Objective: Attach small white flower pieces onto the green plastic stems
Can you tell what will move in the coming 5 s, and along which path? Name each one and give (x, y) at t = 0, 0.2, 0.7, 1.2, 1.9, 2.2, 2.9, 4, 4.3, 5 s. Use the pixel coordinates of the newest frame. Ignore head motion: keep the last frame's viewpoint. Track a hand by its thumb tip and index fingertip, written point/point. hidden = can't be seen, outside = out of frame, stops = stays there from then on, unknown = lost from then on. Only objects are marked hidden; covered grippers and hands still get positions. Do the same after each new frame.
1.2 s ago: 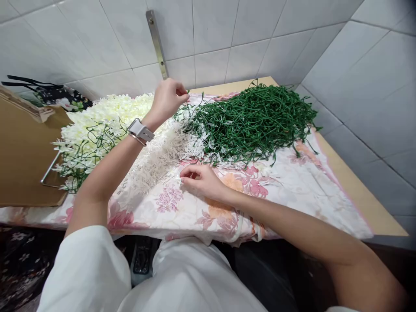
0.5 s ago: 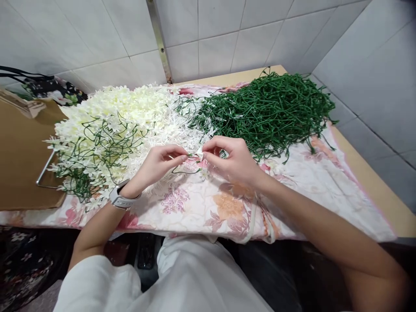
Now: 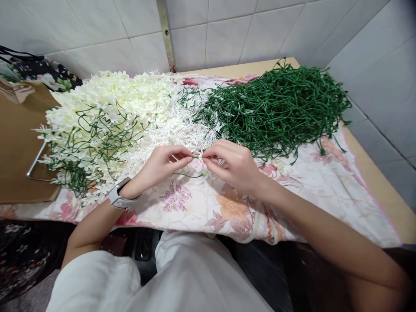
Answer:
green plastic stem: (187, 174) (186, 174) (188, 174) (189, 171) (194, 172) (194, 174) (151, 140) (180, 187) stops
small white flower piece: (200, 156) (201, 155) (200, 156) (200, 157) (199, 163) (199, 164) hidden (200, 183) stops
left hand: (193, 160)/(194, 160) (192, 159)/(193, 160) (196, 160)/(198, 160) (196, 161)/(196, 159) (195, 165)/(198, 162) (195, 165)/(197, 163) (150, 122)/(149, 123) (202, 168)/(202, 159) (193, 156)/(196, 153) (195, 160)/(199, 157)
right hand: (209, 156)/(205, 163) (210, 155)/(206, 163) (207, 157)/(204, 163) (202, 159)/(201, 160) (203, 163)/(200, 164) (202, 163)/(199, 164) (213, 142)/(213, 144) (200, 165)/(198, 163) (207, 167)/(210, 168) (202, 163)/(199, 167)

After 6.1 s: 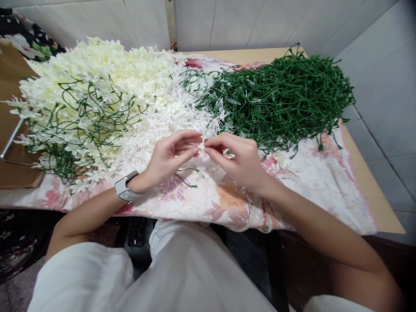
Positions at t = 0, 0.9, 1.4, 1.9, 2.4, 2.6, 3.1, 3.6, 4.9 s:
green plastic stem: (183, 175) (183, 175) (183, 175) (183, 175) (191, 182) (195, 184) (199, 167) (202, 152) (197, 154)
small white flower piece: (201, 149) (204, 153) (204, 148) (206, 143) (209, 139) (209, 139) (210, 148) (207, 151) (200, 152)
left hand: (200, 153)/(203, 137) (203, 156)/(205, 154) (200, 149)/(201, 149) (192, 138)/(194, 138) (192, 184)/(192, 186) (192, 183)/(192, 187) (199, 156)/(200, 153) (197, 157)/(200, 154) (197, 156)/(199, 156)
right hand: (209, 148)/(205, 151) (206, 154)/(206, 154) (209, 150)/(206, 153) (209, 146)/(207, 147) (211, 141)/(212, 142) (210, 143)/(211, 143) (217, 149)/(216, 156) (216, 152)/(212, 159) (209, 154)/(205, 159)

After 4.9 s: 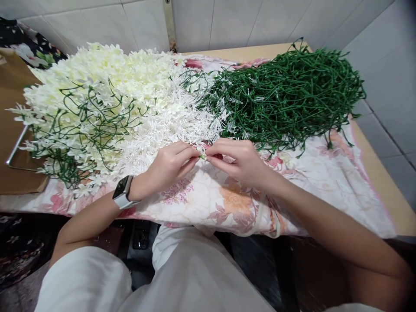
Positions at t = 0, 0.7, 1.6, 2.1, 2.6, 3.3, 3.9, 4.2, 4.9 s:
green plastic stem: (199, 157) (197, 156) (198, 157) (194, 169) (198, 161) (202, 163) stops
left hand: (198, 159)/(200, 158) (196, 160)/(200, 159) (201, 157)/(202, 155) (192, 175)/(191, 173) (197, 158)/(202, 159) (202, 163)/(200, 163) (203, 165)/(196, 170) (202, 165)/(197, 171) (202, 166)/(201, 169)

